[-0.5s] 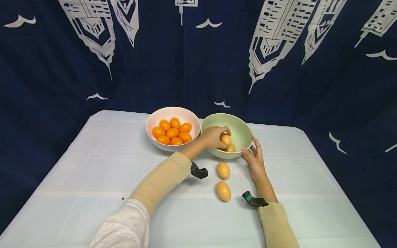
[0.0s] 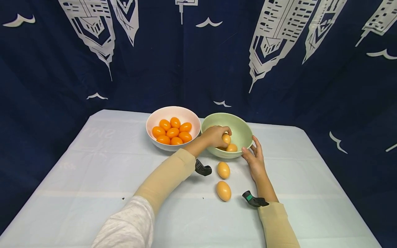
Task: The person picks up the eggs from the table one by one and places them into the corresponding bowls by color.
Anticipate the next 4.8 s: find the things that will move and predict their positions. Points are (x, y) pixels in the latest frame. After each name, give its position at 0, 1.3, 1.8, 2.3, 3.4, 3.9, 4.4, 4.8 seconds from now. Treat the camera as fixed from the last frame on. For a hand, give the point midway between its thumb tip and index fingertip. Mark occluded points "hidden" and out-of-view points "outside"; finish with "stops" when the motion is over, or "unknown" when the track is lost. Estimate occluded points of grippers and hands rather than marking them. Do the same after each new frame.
left hand: (233, 140) (232, 138) (231, 138) (229, 145) (231, 176) (232, 187) (231, 193) (230, 194)

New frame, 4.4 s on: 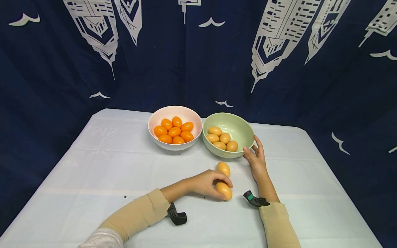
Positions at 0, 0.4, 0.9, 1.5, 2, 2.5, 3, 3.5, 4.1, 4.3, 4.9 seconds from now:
tan egg: (224, 191) (224, 191) (224, 191) (225, 189) (226, 177) (227, 163) (229, 151) (229, 143) stops
left hand: (232, 193) (232, 194) (232, 193) (232, 192) (233, 179) (235, 165) (237, 153) (238, 144) (238, 140) stops

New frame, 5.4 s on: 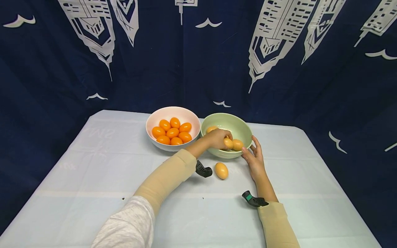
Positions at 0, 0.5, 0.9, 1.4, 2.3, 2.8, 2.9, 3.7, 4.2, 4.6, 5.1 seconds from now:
left hand: (234, 145) (234, 147) (234, 147) (234, 147) (236, 143) (235, 147) (235, 149) (233, 163) (231, 170) stops

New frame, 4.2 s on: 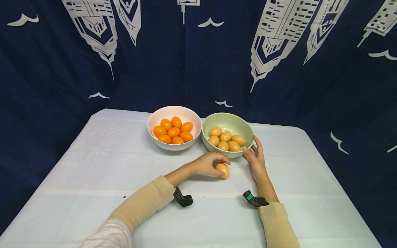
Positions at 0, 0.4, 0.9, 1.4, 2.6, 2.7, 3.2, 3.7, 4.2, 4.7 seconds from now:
tan egg: (222, 171) (222, 171) (222, 170) (224, 169) (229, 144) (228, 141) (227, 138) (227, 136) (227, 137) (227, 141)
left hand: (232, 170) (230, 173) (230, 173) (233, 171) (238, 145) (237, 144) (235, 140) (234, 138) (233, 138) (232, 141)

